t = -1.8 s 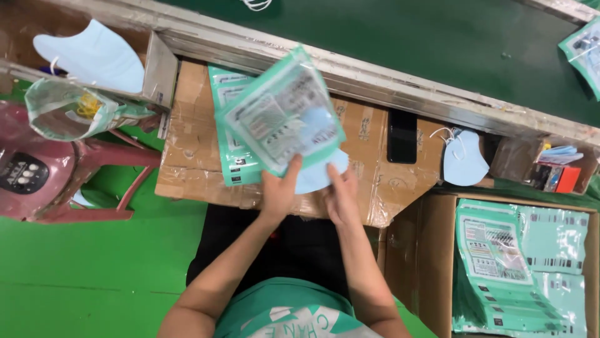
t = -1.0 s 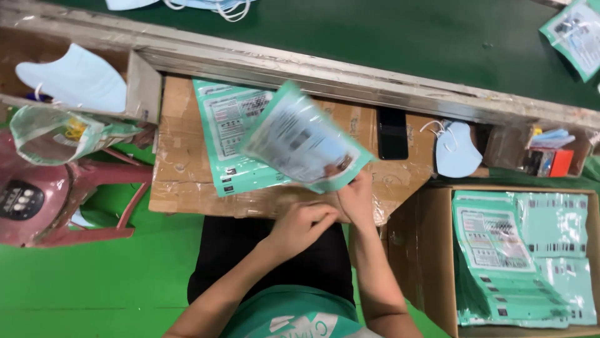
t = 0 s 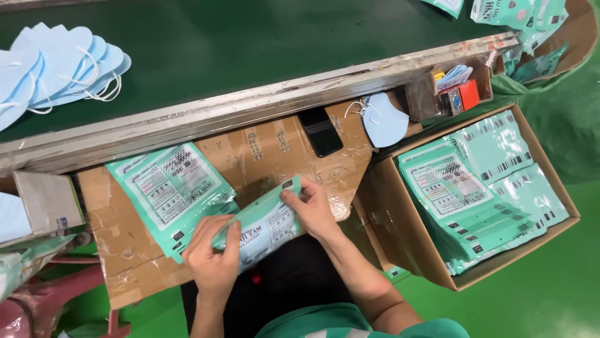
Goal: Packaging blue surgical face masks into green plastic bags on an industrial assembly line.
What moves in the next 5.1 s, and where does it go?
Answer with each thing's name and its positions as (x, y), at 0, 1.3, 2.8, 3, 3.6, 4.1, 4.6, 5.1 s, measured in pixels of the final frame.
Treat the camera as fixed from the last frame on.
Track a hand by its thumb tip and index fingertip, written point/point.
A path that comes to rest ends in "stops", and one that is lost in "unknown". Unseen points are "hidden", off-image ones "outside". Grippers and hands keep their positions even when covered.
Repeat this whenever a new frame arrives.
green plastic mask bag: (265, 225) outside stops
stack of blue face masks: (265, 232) outside stops
green plastic mask bag: (172, 191) (172, 191) (172, 191) (172, 191) (153, 194) (163, 195) (187, 177) (181, 178)
stack of blue face masks: (80, 64) (184, 64) (284, 204) (280, 197) (272, 170) (224, 213) (241, 209) (233, 183)
left hand: (235, 222)/(233, 220) (199, 76)/(203, 56) (289, 216)/(251, 180) (279, 209)/(256, 182) (181, 219)/(179, 208) (186, 207)/(184, 205) (189, 224)/(170, 215) (222, 204)/(216, 197)
right hand: (284, 194)/(284, 191) (296, 172)/(295, 156) (278, 220)/(294, 171) (286, 209)/(290, 173) (285, 164)/(281, 156) (229, 198)/(231, 194) (246, 192)/(247, 187) (250, 204)/(243, 202)

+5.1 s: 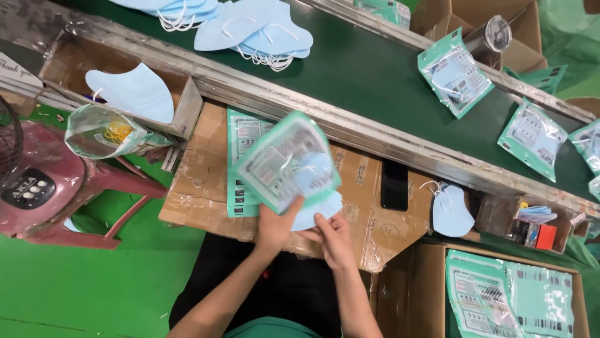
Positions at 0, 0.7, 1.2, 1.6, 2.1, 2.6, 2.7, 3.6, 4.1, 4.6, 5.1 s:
green plastic mask bag: (287, 161) (302, 212) (339, 228) (342, 229) (368, 223) (376, 230) (375, 234) (480, 124) stops
stack of blue face masks: (316, 191) (324, 221) (339, 232) (347, 233) (370, 229) (378, 232) (374, 234) (484, 123) stops
stack of blue face masks: (277, 36) (277, 36) (277, 36) (277, 36) (277, 36) (277, 36) (277, 36) (354, 73) (379, 77) (392, 200) (384, 212)
single blue face mask: (228, 26) (228, 26) (228, 26) (228, 26) (228, 26) (228, 26) (228, 26) (228, 26) (228, 26) (228, 26) (397, 178)
left hand: (302, 200)/(298, 193) (328, 223)/(328, 205) (309, 213)/(306, 208) (320, 219)/(317, 215) (352, 203)/(349, 198) (352, 225)/(348, 219) (350, 226)/(346, 221) (314, 78)/(329, 55) (349, 84)/(362, 71) (369, 141)/(378, 123) (372, 178)/(378, 169)
right hand: (318, 215)/(312, 211) (329, 231)/(338, 225) (376, 213)/(373, 215) (360, 220)/(360, 218) (387, 220)/(383, 214) (360, 229)/(362, 226) (356, 233)/(358, 231) (400, 201)/(396, 189) (396, 210)/(398, 199) (398, 214)/(410, 202) (391, 219)/(404, 206)

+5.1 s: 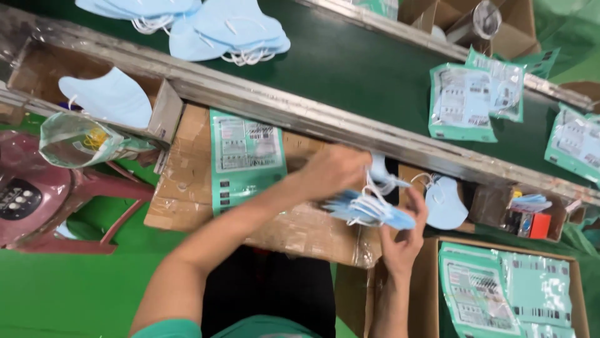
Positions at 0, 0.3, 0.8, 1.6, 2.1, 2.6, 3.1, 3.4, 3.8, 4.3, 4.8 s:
green plastic mask bag: (247, 153) (247, 153) (247, 153) (230, 149) (235, 173) (258, 163) (285, 170) (314, 196) (301, 233) (301, 262) (290, 264)
stack of blue face masks: (370, 208) (364, 204) (337, 217) (288, 188) (269, 212) (282, 206) (299, 171) (319, 201) (301, 234) (301, 270) (288, 270)
single blue face mask: (382, 173) (363, 199) hidden hidden hidden hidden hidden hidden hidden hidden hidden
left hand: (361, 172)/(368, 162) (341, 232)/(341, 174) (325, 227)/(322, 180) (245, 174)/(249, 169) (256, 189)/(256, 183) (274, 201)/(275, 187) (291, 213)/(292, 203) (308, 251)/(314, 240) (286, 225)/(284, 216) (281, 224)/(275, 224) (282, 234)/(281, 231)
right hand: (382, 213)/(394, 200) (373, 217)/(404, 201) (330, 227)/(355, 201) (315, 182)/(312, 174) (293, 202)/(298, 200) (305, 197)/(313, 185) (306, 215)/(305, 207) (332, 215)/(334, 208) (343, 218)/(350, 204) (354, 216)/(354, 216) (319, 226)/(320, 224)

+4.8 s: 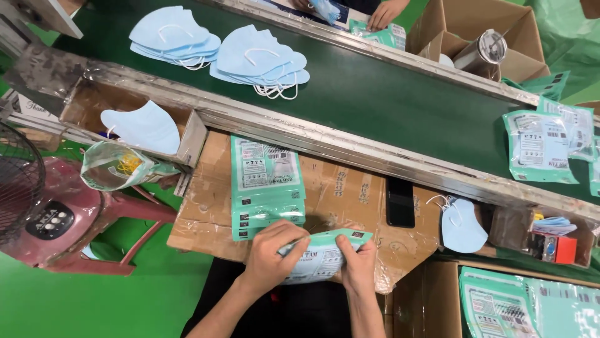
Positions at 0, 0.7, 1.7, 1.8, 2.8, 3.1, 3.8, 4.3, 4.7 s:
green plastic mask bag: (319, 255) (465, 159) (475, 116) stops
stack of blue face masks: (317, 261) (465, 163) (478, 115) stops
green plastic mask bag: (267, 174) (267, 174) (267, 174) (267, 174) (259, 169) (266, 175) (289, 180) (315, 195) (318, 222)
stack of blue face masks: (260, 58) (260, 74) (356, 239) (354, 235) (285, 208) (290, 220) (314, 215) (328, 190) (322, 220)
left hand: (306, 240)/(305, 238) (269, 94)/(274, 66) (347, 257)/(340, 205) (346, 253)/(342, 208) (271, 196)/(275, 187) (278, 209)/(280, 198) (312, 222)/(308, 207) (323, 242)/(323, 228) (321, 235)/(321, 213)
right hand: (339, 238)/(340, 237) (438, 194)/(424, 177) (351, 246)/(386, 218) (346, 248)/(375, 219) (307, 207)/(308, 194) (308, 219)/(312, 214) (328, 210)/(348, 193) (334, 226)/(328, 220) (331, 242)/(338, 229)

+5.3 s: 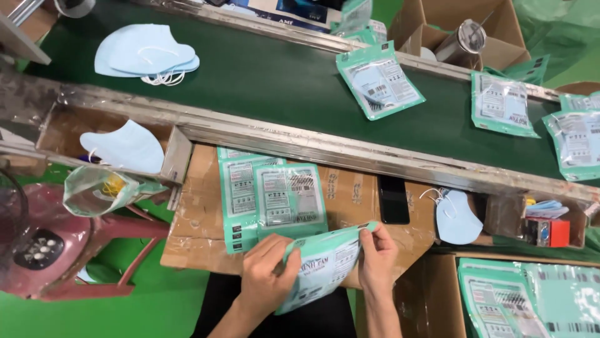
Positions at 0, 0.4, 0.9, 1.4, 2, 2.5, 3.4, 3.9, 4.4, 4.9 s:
green plastic mask bag: (321, 265) (324, 272) (313, 275) (463, 145) stops
stack of blue face masks: (323, 269) (324, 277) (320, 283) (465, 142) stops
green plastic mask bag: (291, 199) (291, 199) (291, 199) (282, 208) (246, 191) (247, 178) (247, 178) (247, 178) (248, 173) (276, 181)
stack of blue face masks: (145, 53) (145, 53) (145, 53) (145, 53) (145, 53) (229, 58) (344, 229) (346, 222) (288, 210) (293, 228)
left hand: (296, 249)/(294, 246) (302, 257)/(300, 256) (288, 253)/(289, 248) (241, 230)/(226, 210) (236, 197)/(208, 177) (245, 71)/(246, 61) (340, 245)/(327, 196) (333, 234)/(324, 205) (262, 201)/(266, 191) (273, 202)/(273, 195)
right hand: (365, 229)/(362, 228) (351, 242)/(354, 243) (331, 263)/(327, 245) (328, 217)/(336, 199) (296, 198)/(305, 179) (317, 203)/(318, 192) (337, 241)/(369, 208) (356, 230)/(359, 220) (307, 207)/(308, 194) (299, 224)/(306, 217)

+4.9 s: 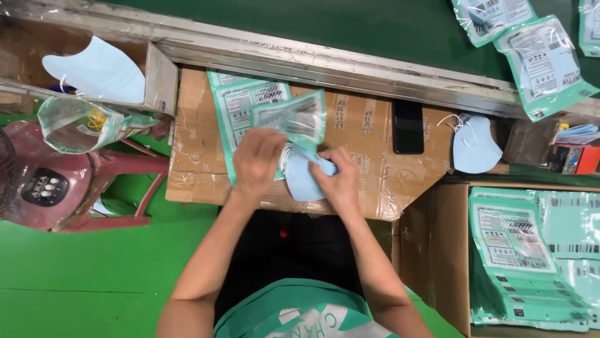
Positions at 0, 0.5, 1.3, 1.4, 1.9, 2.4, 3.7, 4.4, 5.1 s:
green plastic mask bag: (289, 124) (284, 129) (278, 126) (299, 134) (336, 188) (338, 196) (469, 49) stops
stack of blue face masks: (307, 172) (311, 182) (316, 161) (312, 139) (341, 187) (334, 204) (466, 43) stops
stack of blue face masks: hidden hidden hidden hidden hidden outside outside (367, 177) (364, 176)
left hand: (284, 145)/(283, 138) (285, 169)/(280, 155) (294, 172)/(293, 165) (308, 183)/(308, 176) (334, 196)/(338, 168) (308, 188)/(307, 180) outside (348, 203)/(338, 147) (345, 191)/(338, 157)
right hand: (311, 167)/(318, 158) (315, 173)/(324, 155) (321, 185)/(313, 176) (329, 177)/(320, 170) (348, 193)/(360, 177) (382, 175)/(383, 169) (378, 130)/(370, 113) (353, 193)/(383, 151) (367, 185)/(373, 168)

